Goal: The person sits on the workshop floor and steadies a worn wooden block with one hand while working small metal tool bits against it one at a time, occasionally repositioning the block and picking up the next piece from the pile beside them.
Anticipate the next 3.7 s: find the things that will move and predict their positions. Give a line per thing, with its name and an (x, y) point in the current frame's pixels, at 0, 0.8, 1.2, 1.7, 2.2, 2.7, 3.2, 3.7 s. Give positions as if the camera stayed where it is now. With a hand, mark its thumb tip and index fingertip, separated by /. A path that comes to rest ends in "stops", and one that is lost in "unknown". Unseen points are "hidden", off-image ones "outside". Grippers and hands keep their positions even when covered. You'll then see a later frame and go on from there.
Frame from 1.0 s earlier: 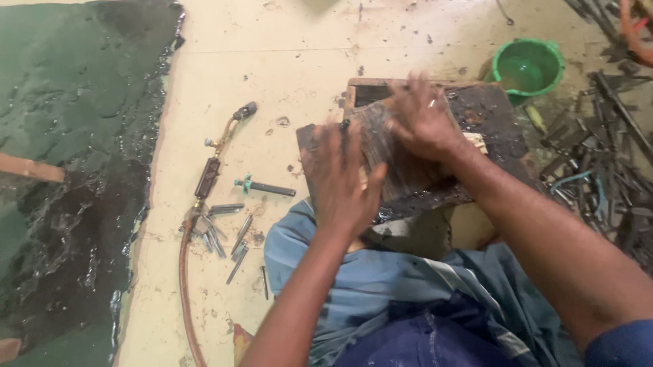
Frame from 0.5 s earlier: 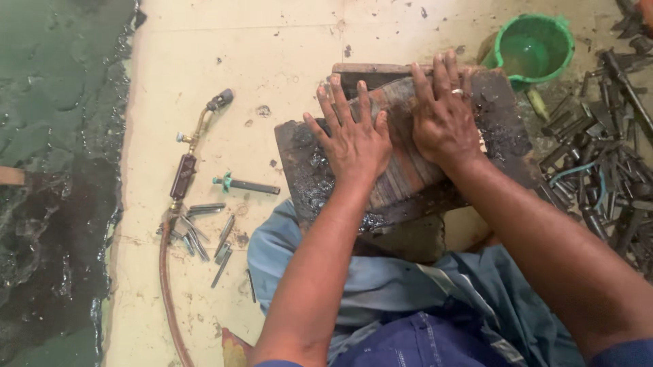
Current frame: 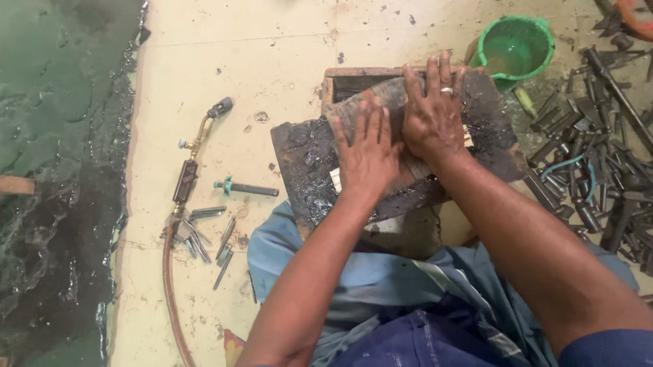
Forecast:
left hand: (398, 143)/(385, 107) (394, 132)/(393, 133) (394, 127)/(393, 128) (377, 103)/(366, 74) (374, 104)/(367, 73) (378, 105)/(369, 77) stops
right hand: (406, 88)/(402, 45) (397, 90)/(401, 46) (389, 94)/(401, 48) (398, 97)/(394, 52) (390, 95)/(387, 52) (392, 99)/(388, 59) stops

